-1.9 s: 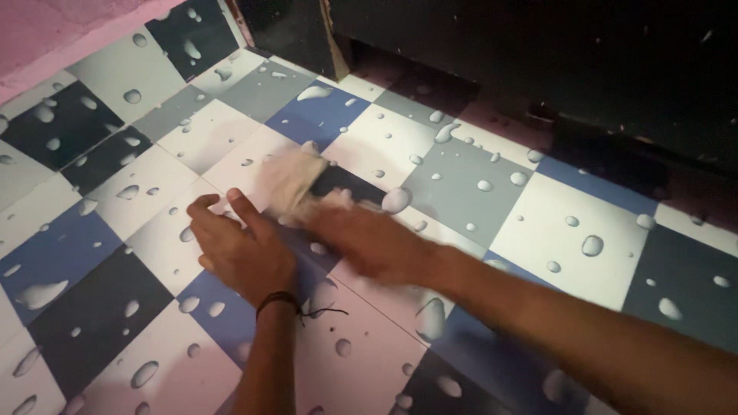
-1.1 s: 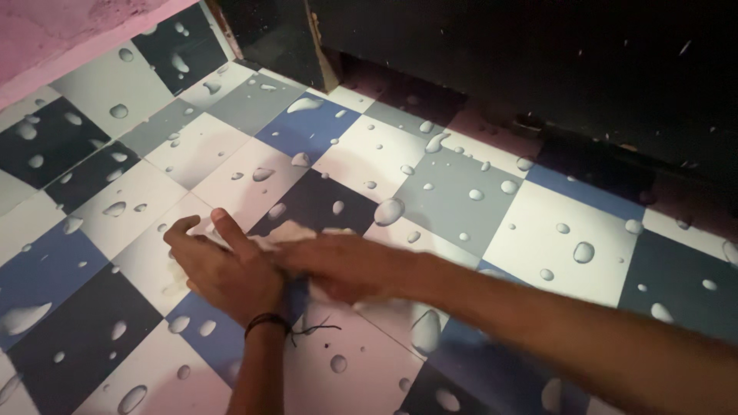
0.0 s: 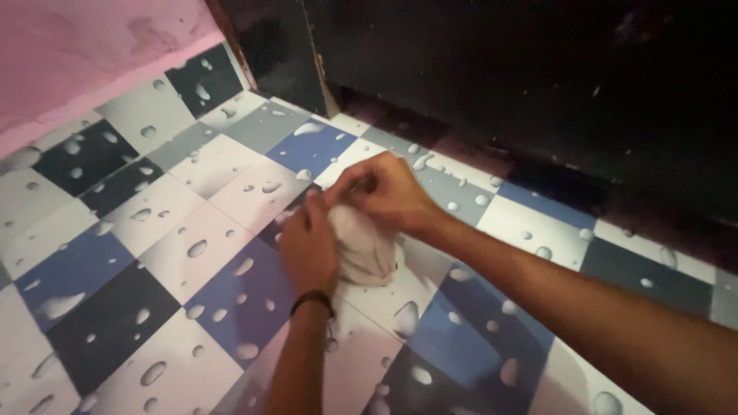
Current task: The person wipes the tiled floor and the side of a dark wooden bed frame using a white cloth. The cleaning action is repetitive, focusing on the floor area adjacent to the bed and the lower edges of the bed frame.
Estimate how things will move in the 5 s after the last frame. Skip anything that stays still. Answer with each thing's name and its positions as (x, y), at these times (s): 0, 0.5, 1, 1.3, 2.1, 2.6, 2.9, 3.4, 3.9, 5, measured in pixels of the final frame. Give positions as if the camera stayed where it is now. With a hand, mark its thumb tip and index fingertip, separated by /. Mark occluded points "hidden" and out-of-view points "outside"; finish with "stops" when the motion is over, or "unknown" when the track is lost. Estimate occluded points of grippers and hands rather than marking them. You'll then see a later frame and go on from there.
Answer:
white cloth: (364, 242) (414, 137) (460, 163) (453, 200) (423, 239) (383, 302) (476, 179) (421, 212) (367, 304) (527, 206)
left hand: (312, 199)/(322, 215) (396, 121)/(396, 116) (356, 198)/(358, 189) (350, 247)/(344, 233) (330, 237)/(308, 233) (327, 233)/(307, 235) (335, 230)/(314, 231) (325, 233)/(310, 234) (331, 236)/(317, 235) (340, 236)/(331, 237)
right hand: (341, 198)/(329, 200) (412, 117)/(412, 101) (471, 187)/(466, 148) (465, 212)/(458, 185) (401, 237)/(392, 215) (384, 311)/(361, 298) (487, 201)/(478, 187) (417, 212)/(406, 192) (382, 309)/(366, 284) (526, 229)/(529, 209)

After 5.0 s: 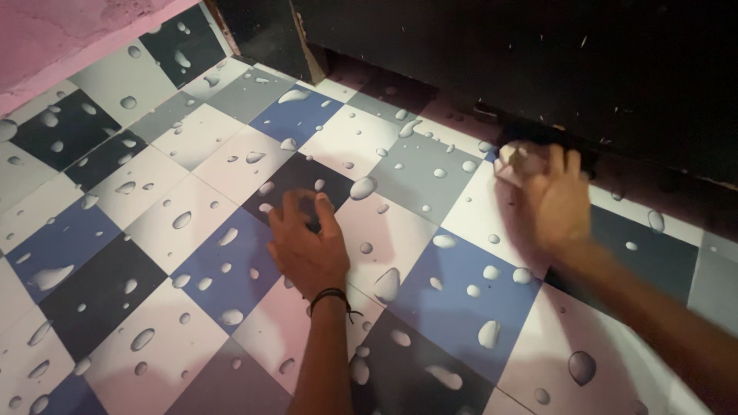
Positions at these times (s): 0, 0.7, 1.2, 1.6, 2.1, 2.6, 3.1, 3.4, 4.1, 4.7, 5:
white cloth: (517, 167) (534, 176) (404, 226) (481, 213) (541, 174) (358, 265) (552, 196) (594, 199) (621, 213) (711, 229) (550, 240)
left hand: (322, 198)/(313, 200) (323, 199)/(313, 198) (323, 204)/(313, 202) (323, 205)/(316, 205) (324, 205)/(318, 204) (329, 196)/(323, 199) (447, 176)/(444, 177) (490, 177)/(489, 175) (503, 198)/(504, 183) (516, 211)/(511, 189) (524, 199)/(516, 182)
right hand: (514, 190)/(519, 170) (537, 192)/(533, 158) (415, 238)/(409, 217) (469, 215)/(462, 198) (537, 204)/(534, 167) (370, 279)/(351, 255) (571, 226)/(548, 179) (615, 235)/(593, 176) (628, 233)/(632, 199) (696, 230)/(711, 232) (565, 275)/(544, 251)

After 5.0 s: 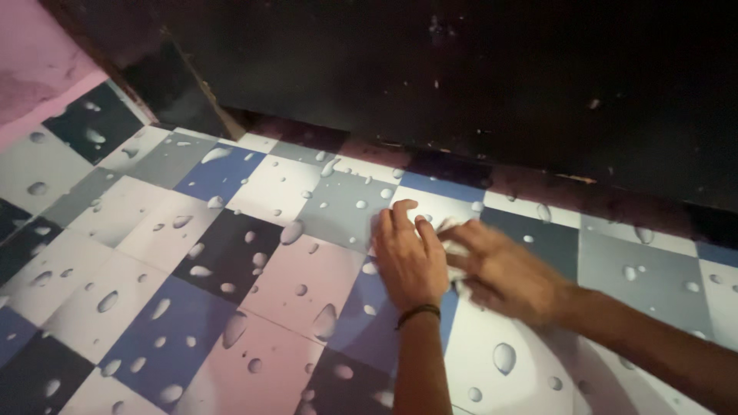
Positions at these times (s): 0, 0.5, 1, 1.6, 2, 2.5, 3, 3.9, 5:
white cloth: (457, 251) hidden hidden hidden (486, 204) hidden hidden hidden (384, 309)
left hand: (420, 221)/(412, 207) (445, 229)/(435, 204) (455, 223)/(442, 199) (468, 218)/(451, 188) (477, 223)/(463, 190) (475, 228)/(460, 186) (472, 230)/(463, 188) (466, 233)/(459, 188) (446, 185)/(431, 164)
right hand: (475, 280)/(454, 262) (590, 219)/(615, 225) (609, 231)/(643, 242) (607, 239)/(614, 222) (509, 235)/(485, 204) (641, 252)/(646, 228) (605, 242)/(594, 217) (651, 256)/(651, 242) (436, 288)/(426, 287)

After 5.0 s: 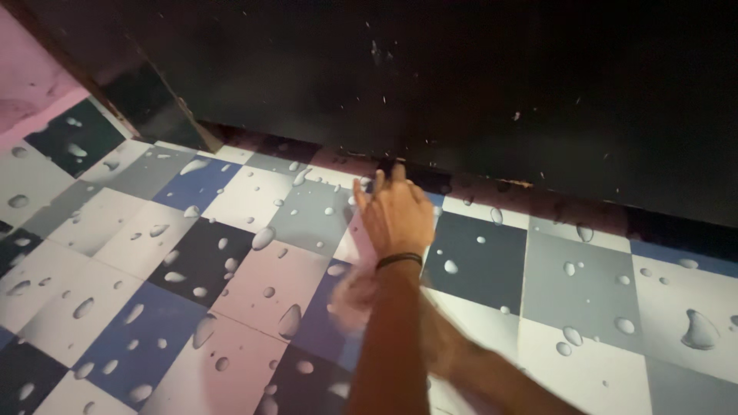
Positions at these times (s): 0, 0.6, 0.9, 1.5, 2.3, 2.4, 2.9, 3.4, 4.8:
white cloth: (349, 304) (480, 239) (474, 279) (464, 345) outside outside hidden hidden hidden
left hand: (407, 186)/(394, 166) (366, 220)/(352, 206) (373, 221)/(354, 202) (386, 237)/(362, 210) outside unknown
right hand: (399, 283)/(391, 283) (477, 277)/(469, 248) (400, 303)/(384, 282) (432, 316)/(442, 275) outside outside unknown

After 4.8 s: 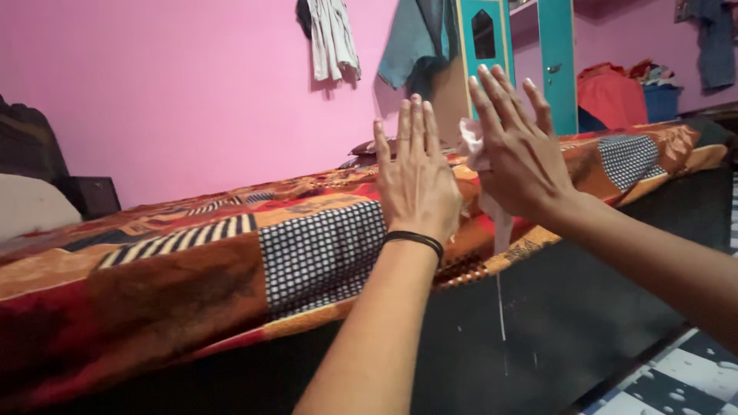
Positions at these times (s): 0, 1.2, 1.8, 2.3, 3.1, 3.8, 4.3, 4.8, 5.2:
white cloth: (477, 156) (493, 354) outside outside outside outside outside outside outside
left hand: (441, 161)/(421, 100) (464, 391)/(457, 333) outside outside outside outside outside outside outside
right hand: (483, 150)/(479, 76) (498, 360)/(486, 292) outside outside outside outside outside outside outside

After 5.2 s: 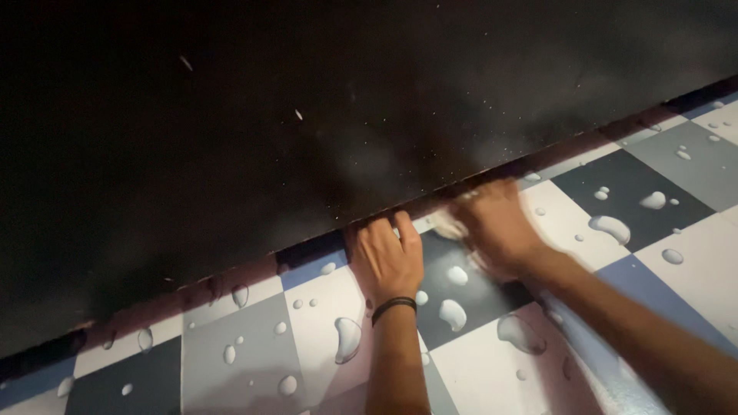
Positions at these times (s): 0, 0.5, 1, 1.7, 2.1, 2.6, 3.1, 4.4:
white cloth: (454, 224) (420, 242) (529, 183) (543, 199) (382, 289) (416, 269) (568, 207) (558, 218)
left hand: (397, 210)/(387, 214) (388, 208)/(380, 216) (364, 210)/(363, 214) (319, 223)/(317, 220) (323, 218)/(313, 218) (322, 229)/(311, 232) (351, 249)/(332, 235) (377, 250)/(361, 233)
right hand: (468, 227)/(463, 217) (442, 238)/(427, 214) (522, 191)/(524, 174) (524, 212)/(530, 188) (391, 302)/(367, 280) (426, 274)/(413, 248) (554, 216)/(547, 206) (565, 244)/(550, 212)

